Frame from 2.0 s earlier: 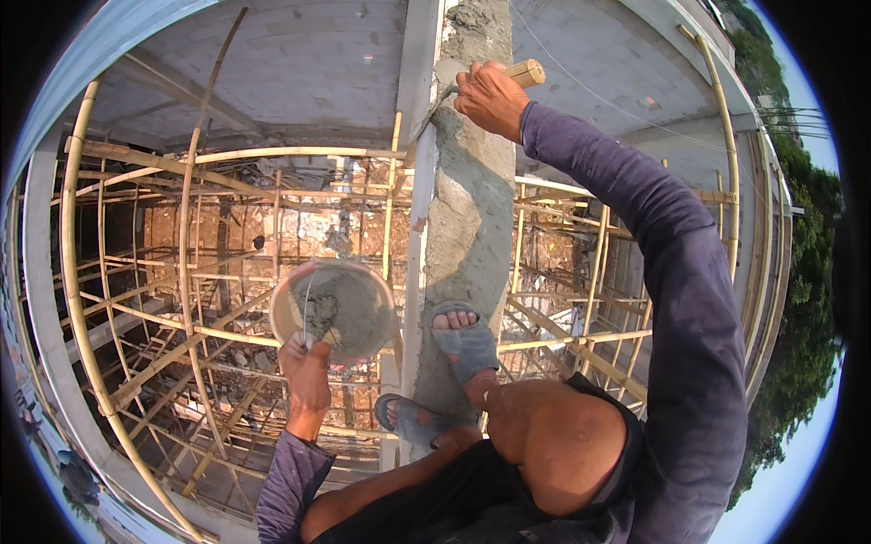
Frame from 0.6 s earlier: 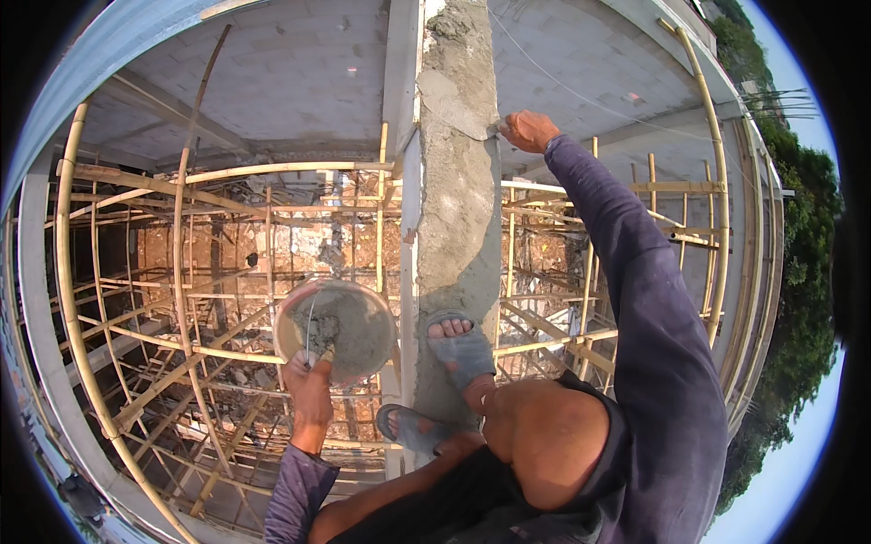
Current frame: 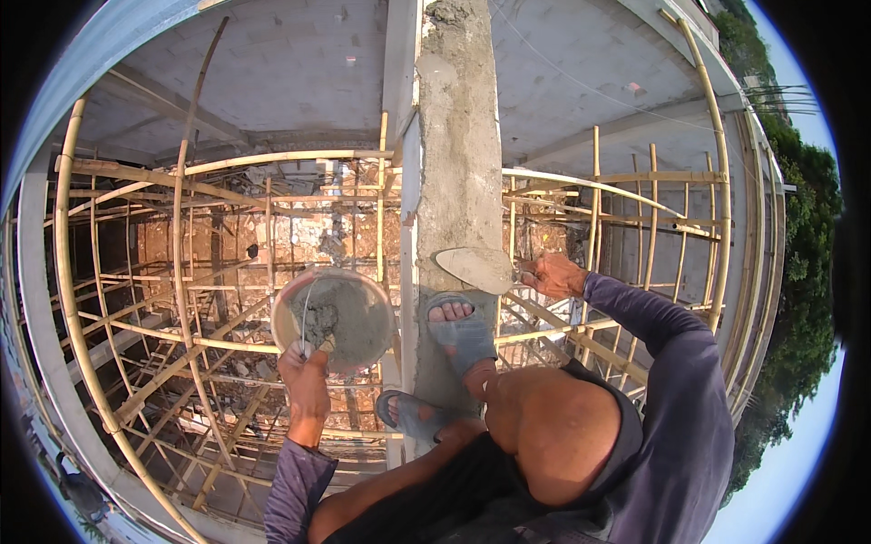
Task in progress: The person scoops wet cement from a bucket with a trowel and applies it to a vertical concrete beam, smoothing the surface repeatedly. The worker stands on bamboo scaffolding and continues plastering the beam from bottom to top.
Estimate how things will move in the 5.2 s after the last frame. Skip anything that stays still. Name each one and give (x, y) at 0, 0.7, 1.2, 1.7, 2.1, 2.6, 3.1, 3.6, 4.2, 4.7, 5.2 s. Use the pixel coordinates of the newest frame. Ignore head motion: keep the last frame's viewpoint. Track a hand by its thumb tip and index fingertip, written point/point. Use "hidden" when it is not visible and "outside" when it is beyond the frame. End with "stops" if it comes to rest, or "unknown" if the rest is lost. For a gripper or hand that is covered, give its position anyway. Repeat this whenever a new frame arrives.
orange bucket of cement: (332, 321) (326, 326) (330, 326) (324, 314) (337, 323) (320, 308) (336, 318) (330, 318) (328, 316) (334, 323) (332, 315)
wooden-handled trowel: (501, 273) (504, 276) (495, 160) (355, 290) (382, 315) (412, 233) (469, 59) (472, 57) (490, 124) (530, 84) (507, 102)
right hand: (525, 281)/(534, 285) (526, 264)/(522, 268) (518, 175)/(534, 170) (371, 303)/(369, 293) (404, 322)/(417, 305) (450, 277)/(447, 257) (455, 84)/(465, 87) (481, 58)/(484, 73) (503, 133)/(507, 133) (528, 95)/(543, 100) (515, 118)/(530, 124)

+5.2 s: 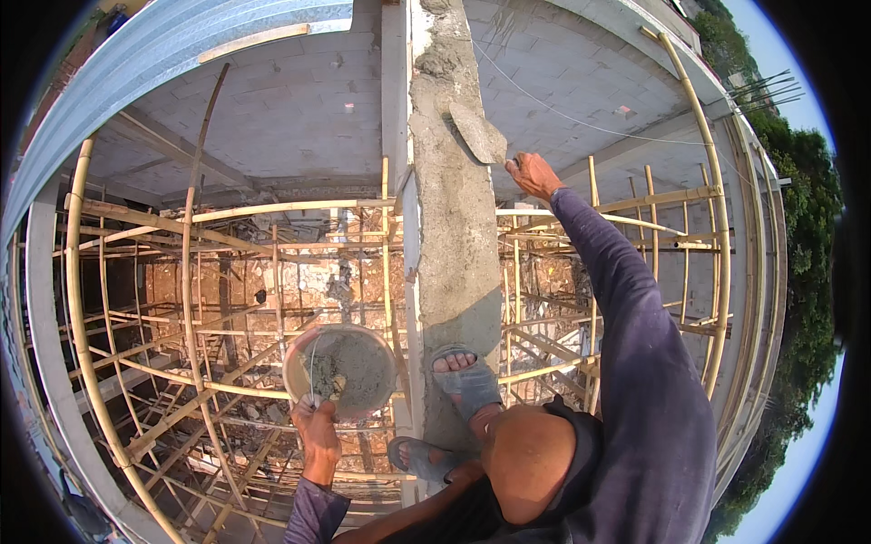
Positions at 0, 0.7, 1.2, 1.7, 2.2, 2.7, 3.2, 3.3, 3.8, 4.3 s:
orange bucket of cement: (340, 370) (347, 377) (338, 379) (337, 382) (345, 381) (339, 385) (342, 381) (343, 381) (343, 381) (324, 389)
wooden-handled trowel: (494, 151) (472, 133) (458, 156) (453, 176) (442, 193) (470, 248) (492, 301) (486, 288) (509, 174) (531, 211)
left hand: (328, 405)/(326, 408) (330, 410)/(329, 416) (329, 406)/(329, 405) (329, 407)/(330, 413) (335, 406)/(335, 410) (337, 411)/(334, 415) (336, 409)/(333, 412) (336, 409)/(333, 412) (335, 408)/(332, 412) (312, 418)/(309, 422)
right hand: (503, 167)/(518, 170) (470, 142)/(477, 144) (477, 165)/(491, 162) (471, 171)/(480, 171) (459, 219)/(459, 209) (492, 239)/(501, 228) (515, 298)/(518, 285) (512, 285)/(513, 271) (522, 189)/(536, 190) (548, 234)/(559, 221)

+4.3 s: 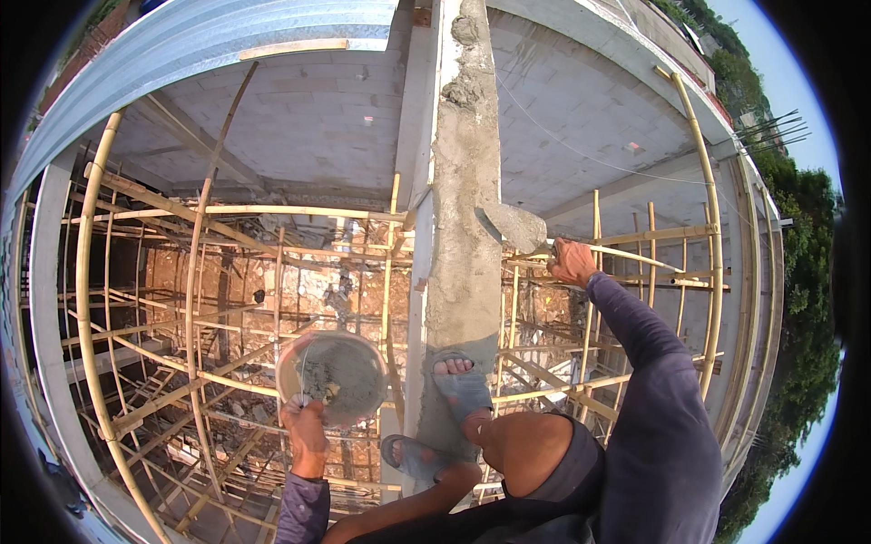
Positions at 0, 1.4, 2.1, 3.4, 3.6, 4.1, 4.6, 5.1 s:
wooden-handled trowel: (532, 237) (780, 267) (796, 273) (752, 379) (746, 367) (775, 148) outside (748, 47)
right hand: (546, 259)/(557, 248) (797, 307)/(793, 293) (812, 315)/(806, 301) (755, 417)/(757, 403) (757, 398)/(754, 392) (799, 179)/(795, 184) unknown

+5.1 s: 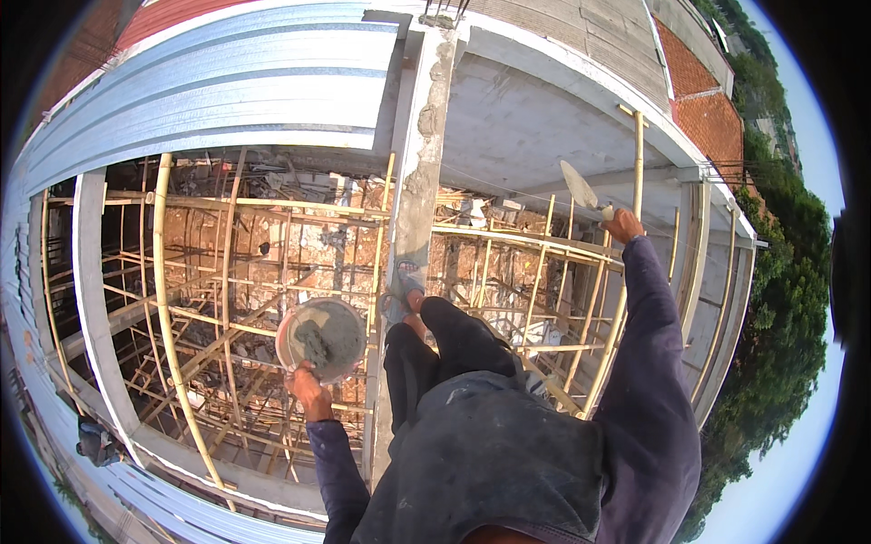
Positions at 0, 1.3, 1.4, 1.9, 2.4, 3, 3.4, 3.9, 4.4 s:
orange bucket of cement: (321, 340) (336, 256) (335, 244) (338, 229) (336, 231) (339, 234) (342, 239) (340, 237) (349, 233)
wooden-handled trowel: (591, 201) (525, 135) (512, 127) (453, 160) (403, 231) (411, 226) (410, 231) (422, 209) (461, 163)
left hand: (303, 362)/(300, 363) (315, 283)/(311, 287) (316, 272)/(312, 276) (323, 245)/(322, 251) (322, 237)/(322, 240) (319, 238)/(321, 239) (322, 242)/(323, 243) (326, 242)/(325, 243) (333, 239)/(332, 241)
right hand: (604, 225)/(616, 221) (537, 147)/(551, 142) (526, 138)/(540, 133) (466, 168)/(476, 157) (423, 232)/(425, 221) (430, 224)/(436, 213) (429, 227)/(435, 217) (438, 206)/(448, 198) (462, 179)/(474, 176)

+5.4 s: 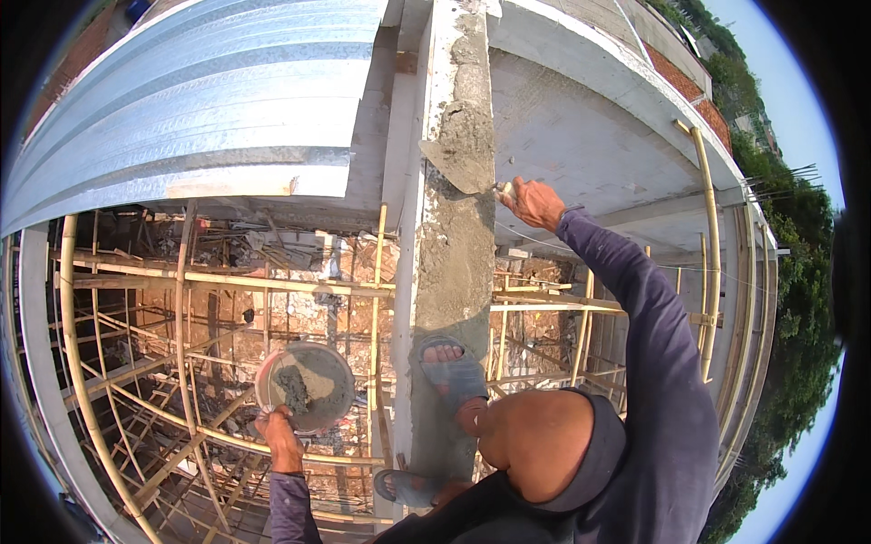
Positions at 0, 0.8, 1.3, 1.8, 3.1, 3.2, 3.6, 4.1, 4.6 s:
orange bucket of cement: (305, 386) (313, 387) (309, 391) (322, 392) (327, 385) (317, 376) (314, 373) (339, 390) (319, 375)
wooden-handled trowel: (482, 178) (545, 109) (494, 126) (476, 193) (379, 380) (393, 350) (535, 203) (484, 219) (464, 168)
left hand: (283, 410)/(282, 409) (291, 411)/(290, 411) (292, 410)/(292, 415) (306, 402)/(306, 412) (307, 397)/(303, 399) (302, 392)/(297, 396) (300, 384)/(297, 392) (319, 394)/(316, 398) (307, 391)/(304, 398)
right hand: (499, 200)/(520, 194) (542, 123)/(553, 144) (513, 144)/(526, 155) (500, 223)/(514, 212) (410, 386)/(423, 375) (430, 372)/(438, 359) (481, 277)/(509, 239) (499, 231)/(497, 236) (493, 174)/(487, 165)

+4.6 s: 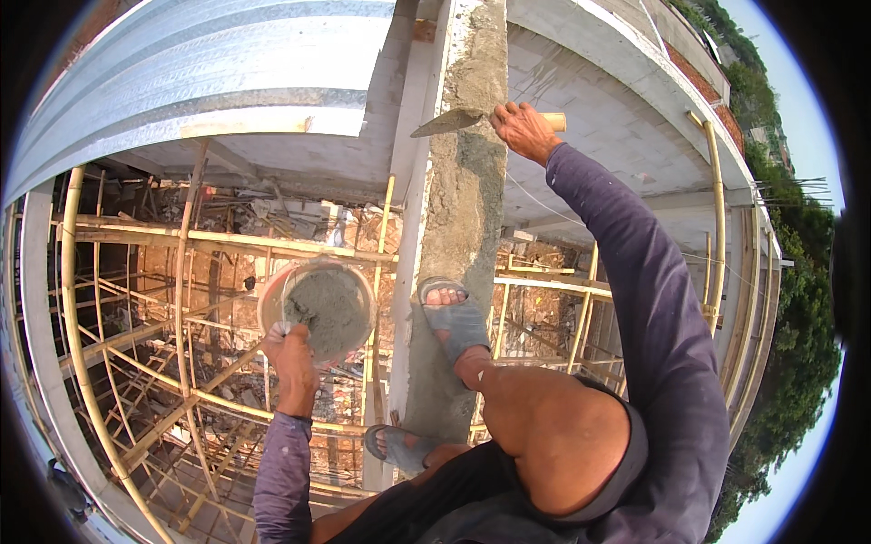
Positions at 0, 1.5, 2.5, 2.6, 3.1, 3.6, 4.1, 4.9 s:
orange bucket of cement: (317, 309) (330, 311) (327, 286) (326, 287) (335, 315) (325, 305) (335, 303) (324, 315)
wooden-handled trowel: (479, 120) (378, 281) (435, 257) (446, 247) (532, 126) (495, 213) (504, 157) (488, 164)
left hand: (303, 325)/(299, 332) (327, 325)/(321, 332) (315, 313)/(309, 322) (315, 313)/(309, 323) (316, 325)/(312, 330) (312, 327)/(310, 335) (320, 323)/(319, 329) (315, 335)/(313, 342)
right hand: (507, 127)/(502, 118) (396, 295)/(396, 284) (466, 294)/(462, 287) (474, 283)/(468, 277) (502, 156)/(515, 160) (502, 223)/(515, 235) (518, 171)/(530, 171) (511, 170)/(522, 177)

